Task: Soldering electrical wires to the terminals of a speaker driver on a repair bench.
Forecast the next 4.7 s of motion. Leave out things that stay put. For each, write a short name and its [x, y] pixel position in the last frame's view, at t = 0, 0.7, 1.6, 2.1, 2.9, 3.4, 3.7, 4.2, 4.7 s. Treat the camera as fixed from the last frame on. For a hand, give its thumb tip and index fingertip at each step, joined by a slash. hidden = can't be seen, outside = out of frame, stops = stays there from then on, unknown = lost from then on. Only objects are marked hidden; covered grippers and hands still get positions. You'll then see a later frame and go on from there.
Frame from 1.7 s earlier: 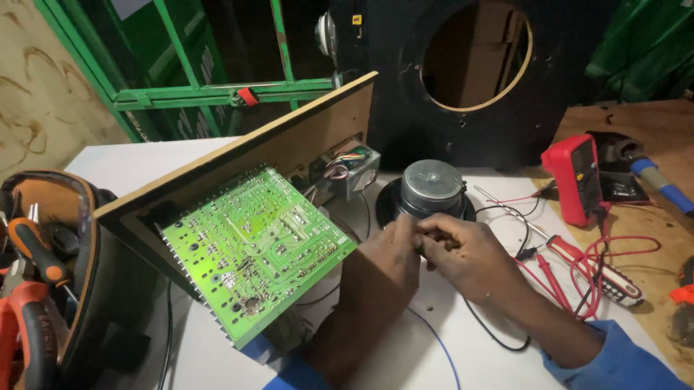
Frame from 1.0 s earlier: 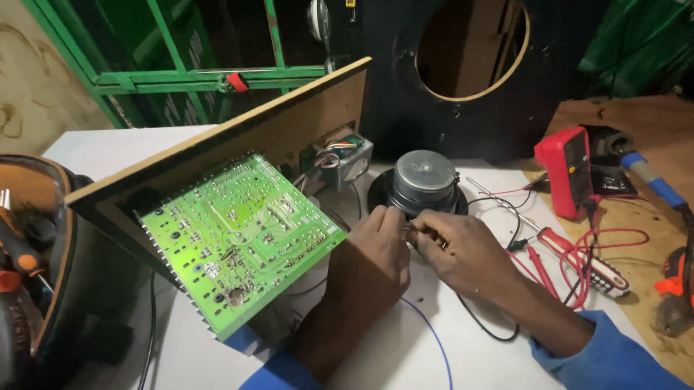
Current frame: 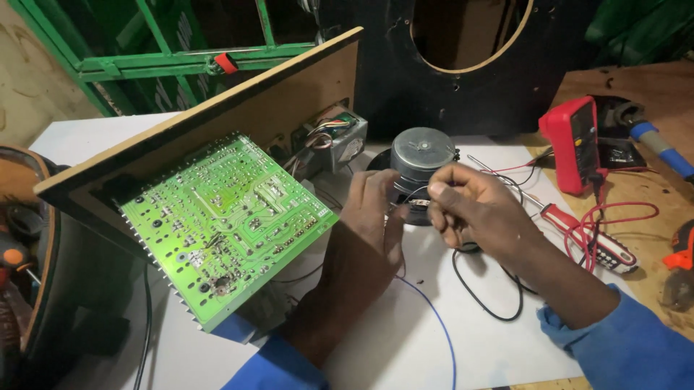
red and white patterned screwdriver: [573, 229] [573, 229] [573, 229] [573, 229] [573, 229] [586, 236] [592, 239] [511, 185] [516, 188]
thin silver solder wire: [412, 195] [453, 170] [493, 125] [389, 238] [420, 199] [436, 183] [427, 183] [440, 215] [436, 204]
left hand: [402, 203]/[399, 177] [412, 252]/[410, 229] [399, 216]/[400, 203] [377, 191]/[384, 185] [408, 213]/[392, 230] [403, 200]/[392, 213] [400, 203]/[393, 220] [424, 220]/[405, 236] [414, 211]/[404, 219]
right hand: [434, 188]/[426, 193] [496, 133]/[493, 141] [563, 101]/[553, 111] [399, 253]/[398, 260] [451, 192]/[424, 196] [487, 161]/[470, 162] [554, 214]/[568, 210] [508, 184]/[519, 182] [542, 225]/[531, 187]

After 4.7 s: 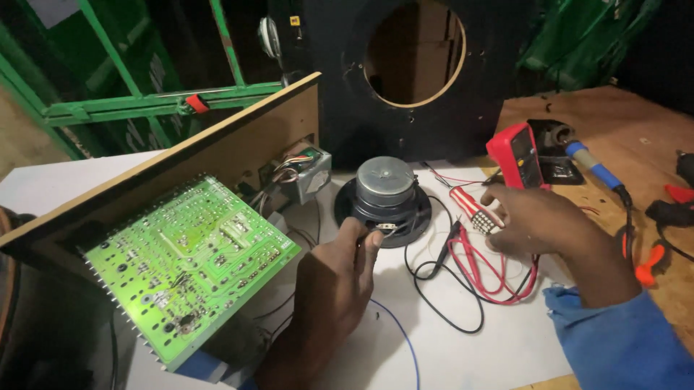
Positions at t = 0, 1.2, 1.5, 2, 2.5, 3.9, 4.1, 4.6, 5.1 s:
blue soldering iron: [586, 160] [586, 160] [586, 160] [581, 159] [577, 158] [600, 170] [599, 170] [620, 157] [693, 131]
red and white patterned screwdriver: [472, 208] [454, 188] stops
thin silver solder wire: [397, 229] [399, 221] [425, 196] [522, 169] [539, 169] [521, 188] [522, 187] [525, 186] [517, 168]
left hand: [378, 236]/[370, 244] [369, 243]/[372, 245] [407, 213]/[395, 219] [497, 192]/[487, 195] [515, 199]/[504, 202] [509, 204]/[505, 199] [509, 203]/[504, 198] [510, 204]/[506, 200] [495, 204]/[495, 199]
right hand: [498, 240]/[486, 206] [415, 213]/[404, 202] [448, 183]/[435, 178] [577, 132]/[565, 136] [592, 156]/[571, 165] [589, 162]/[597, 162] [582, 166]/[599, 163] [626, 146]/[633, 158] [679, 117]/[676, 120]

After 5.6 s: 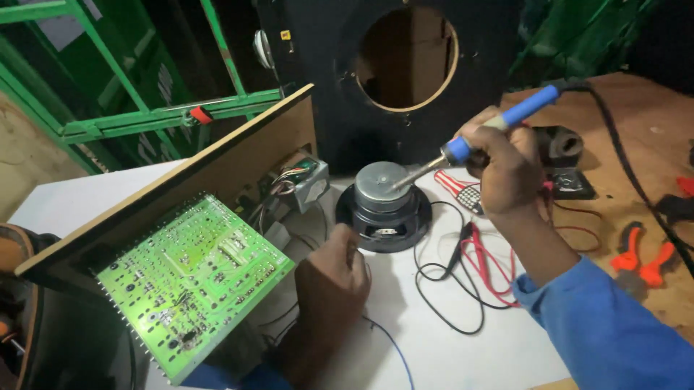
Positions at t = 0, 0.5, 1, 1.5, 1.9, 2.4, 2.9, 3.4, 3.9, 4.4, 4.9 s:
blue soldering iron: [490, 128] [470, 148] [462, 155] [457, 159] [457, 159] [463, 157] stops
thin silver solder wire: [436, 210] [373, 243] [376, 240] [375, 240] [377, 240] [376, 239] [376, 238] [378, 240] [379, 240] [379, 239] [370, 242]
left hand: [354, 247]/[361, 252] [361, 251]/[358, 256] [364, 253]/[363, 251] [363, 251]/[362, 252] [363, 250]/[361, 253] [363, 250]/[360, 254] [364, 250]/[363, 247] [367, 250]/[365, 249] [366, 250]/[364, 251] [368, 250]/[364, 254] [358, 250]/[357, 257]
right hand: [471, 132]/[467, 143] [453, 151]/[459, 158] [442, 160]/[449, 166] [436, 162]/[444, 169] [436, 163]/[444, 169] [442, 160]/[451, 164] [438, 163]/[445, 168] [438, 163]/[446, 169] [443, 162]/[450, 167] stops

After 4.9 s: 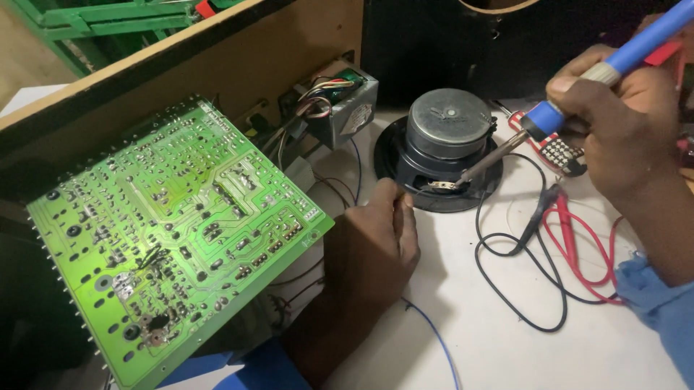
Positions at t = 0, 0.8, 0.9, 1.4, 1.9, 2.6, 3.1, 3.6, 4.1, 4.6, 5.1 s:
blue soldering iron: [591, 81] [557, 98] [556, 98] [558, 98] [635, 58] [635, 51] [684, 26] [692, 6] [608, 65] outside [684, 33]
thin silver solder wire: [428, 193] [411, 188] [411, 188] [412, 188] [387, 145] hidden hidden hidden hidden hidden hidden
blue electrical wire: [436, 335] [436, 335] [436, 335] [436, 335] [436, 335] [436, 335] [450, 376] [388, 174] [434, 191] [428, 162] [447, 157]
left hand: [411, 202]/[407, 210] [401, 198]/[400, 212] [400, 199]/[399, 210] [402, 199]/[402, 208] [367, 171]/[374, 189] [457, 247]/[449, 250] [412, 364]/[461, 377] [425, 211]/[388, 251] [415, 235]/[380, 260] [385, 231]/[360, 234] [393, 189]/[372, 220]
right hand: [556, 84]/[563, 96] [524, 98]/[533, 109] [523, 96]/[532, 111] [524, 97]/[532, 108] [599, 52]/[599, 70] [658, 31]/[668, 57] outside/[673, 44] outside [498, 141]/[576, 48] [546, 72]/outside [555, 66]/[664, 3]

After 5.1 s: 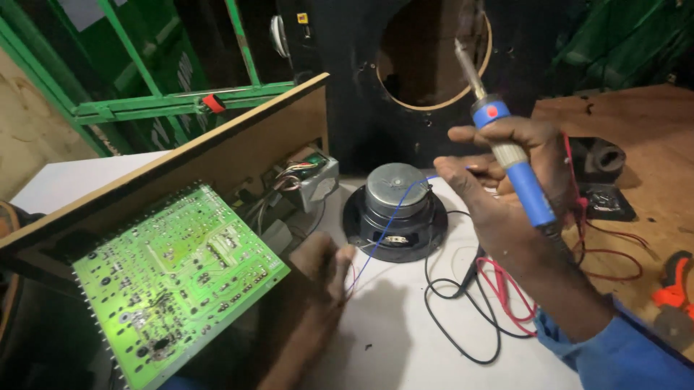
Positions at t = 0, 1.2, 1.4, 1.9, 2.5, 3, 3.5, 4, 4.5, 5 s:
blue soldering iron: [506, 147] [444, 214] [442, 220] [447, 217] [432, 226] [436, 225] [441, 220] [507, 147] [511, 199] [501, 204]
thin silver solder wire: hidden [362, 223] [357, 221] [362, 226] [371, 237] [379, 246] [371, 250] [364, 255] stops
blue electrical wire: [388, 222] [361, 235] [359, 236] [366, 234] [360, 226] [357, 219] [345, 219] [341, 221] [347, 221] [348, 221]
left hand: [350, 248]/[333, 274] [332, 246]/[343, 245] [332, 245]/[340, 243] [341, 249]/[345, 250] [353, 251]/[355, 267] [363, 265]/[364, 282] [361, 266]/[359, 277] [356, 270]/[347, 285] [365, 275]/[358, 292] [367, 280]/[353, 296]
right hand: [441, 164]/[491, 131] [382, 258]/[423, 200] [380, 262]/[422, 209] [388, 242]/[427, 207] [382, 251]/[410, 218] [383, 254]/[413, 216] [388, 247]/[419, 209] [498, 153]/[492, 123] [500, 185]/[476, 192] [487, 190]/[467, 196]

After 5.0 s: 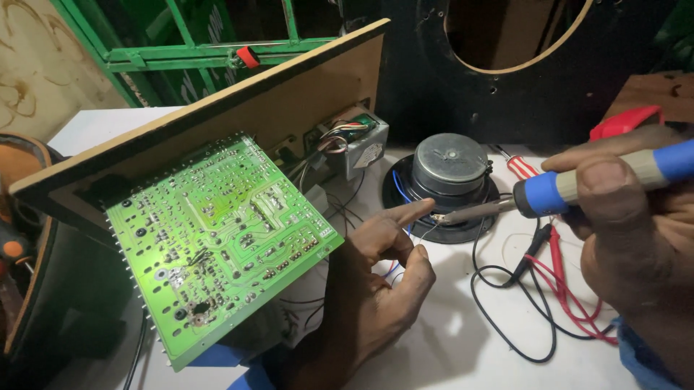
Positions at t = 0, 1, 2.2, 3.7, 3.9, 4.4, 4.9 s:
blue soldering iron: [607, 181] [599, 177] [594, 176] [596, 174] [603, 171] [603, 173] [618, 158]
right hand: [596, 161]/[555, 170] [583, 162]/[549, 169] [581, 158]/[545, 169] [586, 156]/[545, 171] [589, 152]/[545, 167] [588, 153]/[547, 173] [611, 132]/[563, 160]

